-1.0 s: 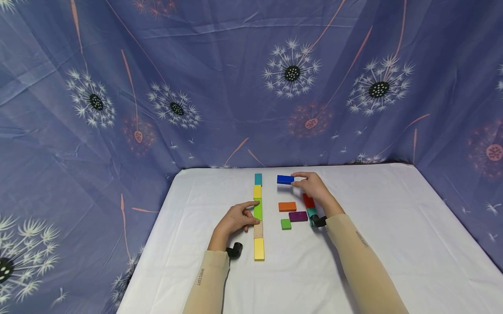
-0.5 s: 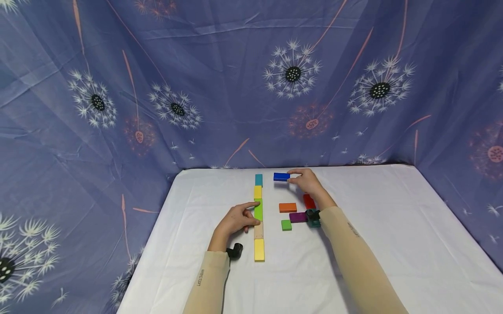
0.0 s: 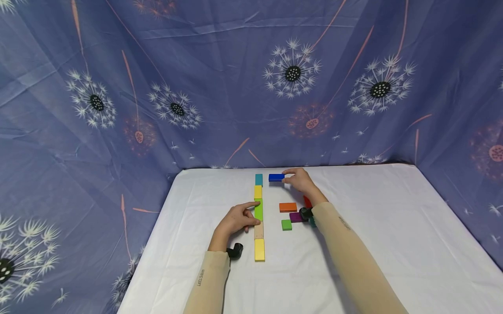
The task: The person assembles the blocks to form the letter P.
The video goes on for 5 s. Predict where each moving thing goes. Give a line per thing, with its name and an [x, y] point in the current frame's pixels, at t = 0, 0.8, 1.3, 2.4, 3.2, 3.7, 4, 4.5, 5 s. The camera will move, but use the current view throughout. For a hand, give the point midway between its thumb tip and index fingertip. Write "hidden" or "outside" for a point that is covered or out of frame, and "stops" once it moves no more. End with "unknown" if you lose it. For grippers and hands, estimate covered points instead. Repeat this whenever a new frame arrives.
right hand: [283, 178] [278, 180] [278, 179] [275, 176] [290, 172] [294, 182] [296, 190] [296, 198] [294, 205]

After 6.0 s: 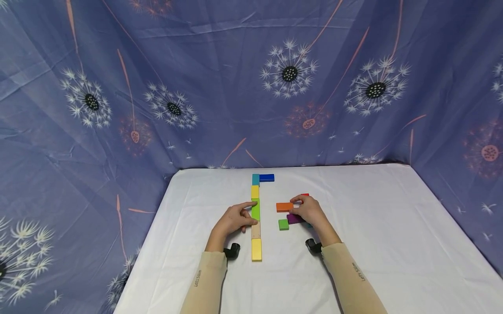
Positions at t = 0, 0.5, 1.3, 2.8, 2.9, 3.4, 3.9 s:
orange rectangular block: [284, 208] [285, 206] [284, 203] [287, 179] stops
right hand: [291, 208] [291, 208] [291, 204] [294, 180] [293, 179] stops

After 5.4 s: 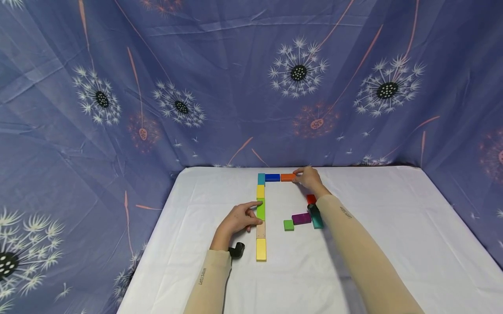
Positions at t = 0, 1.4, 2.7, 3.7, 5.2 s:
right hand: [294, 178] [300, 175] [317, 196] [316, 199] [313, 193]

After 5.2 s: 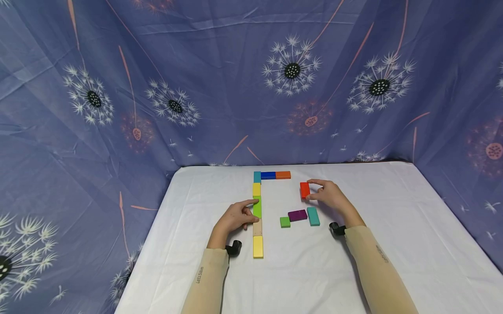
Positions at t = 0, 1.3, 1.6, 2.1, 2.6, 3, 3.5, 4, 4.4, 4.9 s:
red rectangular block: [305, 190] [298, 182] [298, 181] stops
right hand: [308, 191] [301, 182] [300, 181] [299, 180] [298, 179] [297, 180] [297, 178] [299, 176] [298, 187] [289, 201]

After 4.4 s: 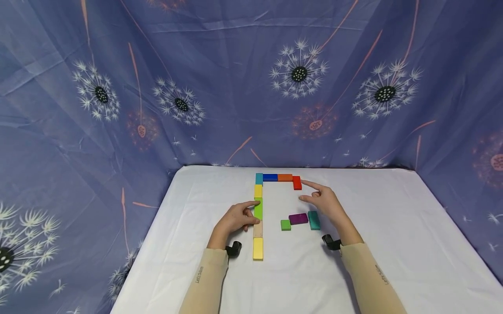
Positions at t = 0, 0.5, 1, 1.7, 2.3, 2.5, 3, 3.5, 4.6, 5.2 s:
small green square block: [285, 225] [285, 225] [285, 225] [285, 225] [286, 225] [286, 225] [285, 225] [284, 216] [276, 201] [271, 198]
right hand: [301, 190] [291, 204] [288, 211] [286, 223] [287, 227] [288, 229] [287, 228] [285, 220] [276, 202] [271, 200]

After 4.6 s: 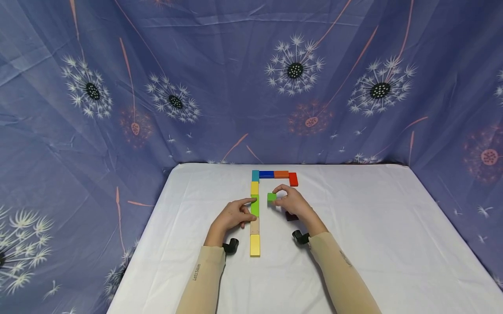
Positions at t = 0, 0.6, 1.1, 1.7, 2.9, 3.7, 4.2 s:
right hand: [273, 199] [268, 197] [264, 197] [264, 197] [277, 192] [299, 202] [301, 208]

